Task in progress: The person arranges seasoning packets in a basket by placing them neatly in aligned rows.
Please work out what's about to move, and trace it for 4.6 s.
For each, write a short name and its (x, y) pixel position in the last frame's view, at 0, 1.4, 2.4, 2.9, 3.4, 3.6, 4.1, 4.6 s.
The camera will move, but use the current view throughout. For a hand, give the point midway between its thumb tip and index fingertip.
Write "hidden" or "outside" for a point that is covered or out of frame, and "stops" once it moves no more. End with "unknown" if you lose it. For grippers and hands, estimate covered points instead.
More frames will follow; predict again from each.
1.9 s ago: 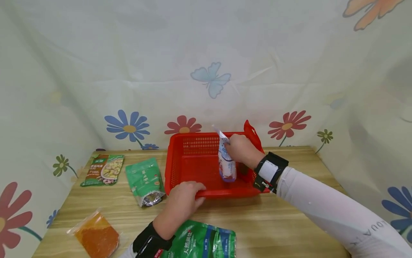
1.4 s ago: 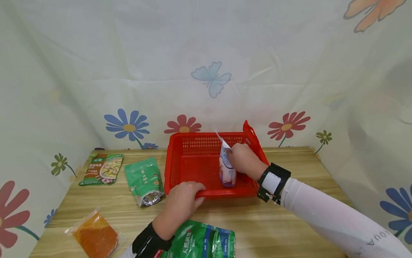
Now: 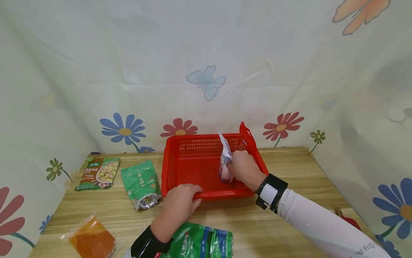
left hand: (206, 194) (205, 195) (204, 195) (199, 197) (186, 218) (181, 225) (169, 224) (174, 226)
right hand: (231, 163) (238, 176) (238, 192) stops

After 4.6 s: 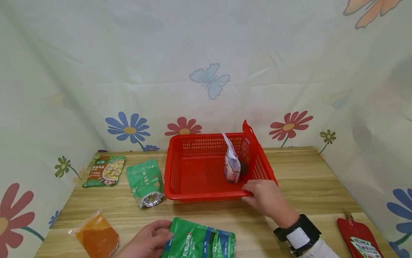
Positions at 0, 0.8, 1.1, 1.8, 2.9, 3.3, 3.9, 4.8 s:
dark green salt pouch with blue stripe: (200, 241) (211, 241) (214, 242) (209, 223) (212, 212) (213, 211) (219, 199) (215, 185)
left hand: (177, 225) (198, 229) (203, 236) (212, 218) (216, 203) (216, 200) (214, 178) (224, 190)
right hand: (242, 192) (242, 193) (242, 193) (235, 191) (207, 212) (207, 210) (213, 201) (212, 205)

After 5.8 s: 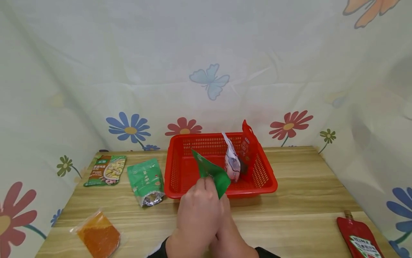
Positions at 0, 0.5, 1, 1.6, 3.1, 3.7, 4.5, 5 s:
dark green salt pouch with blue stripe: (213, 179) (207, 188) (205, 193) (204, 196) (204, 187) (203, 165) (209, 157) (214, 157)
left hand: (217, 188) (214, 183) (214, 184) (213, 187) (213, 177) (211, 154) (215, 145) (220, 146)
right hand: (206, 199) (211, 196) (219, 187) (218, 188) (247, 191) stops

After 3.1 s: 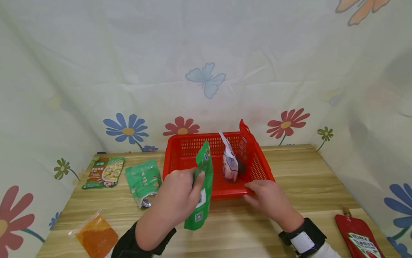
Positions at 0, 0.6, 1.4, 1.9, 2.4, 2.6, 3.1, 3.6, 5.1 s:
dark green salt pouch with blue stripe: (202, 187) (200, 165) (207, 157) (213, 157) (217, 157) stops
left hand: (210, 177) (208, 154) (213, 145) (217, 146) (221, 147) (222, 150) (226, 159) (222, 169) (145, 173)

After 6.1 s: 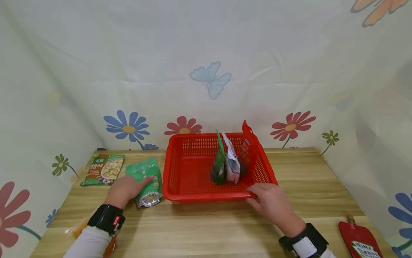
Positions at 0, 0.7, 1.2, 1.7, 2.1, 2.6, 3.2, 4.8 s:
light green pouch with silver bottom: (145, 183) (147, 183) (145, 183) (143, 183) (140, 180) (147, 178) (195, 198) (222, 189)
left hand: (149, 186) (150, 185) (146, 184) (144, 181) (140, 177) (152, 173) (198, 189) (217, 179)

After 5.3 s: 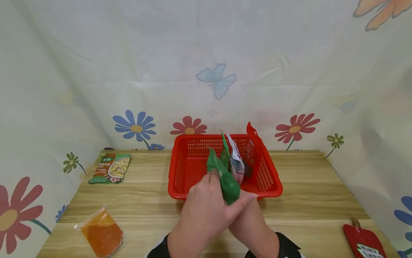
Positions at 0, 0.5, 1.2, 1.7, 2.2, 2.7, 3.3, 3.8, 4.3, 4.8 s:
light green pouch with silver bottom: (225, 183) (220, 178) (211, 190) (207, 177) (206, 163) (205, 160) (208, 157) (208, 158) stops
left hand: (240, 183) (233, 182) (219, 181) (216, 165) (211, 150) (211, 149) (214, 147) (216, 151) (217, 157) (219, 161)

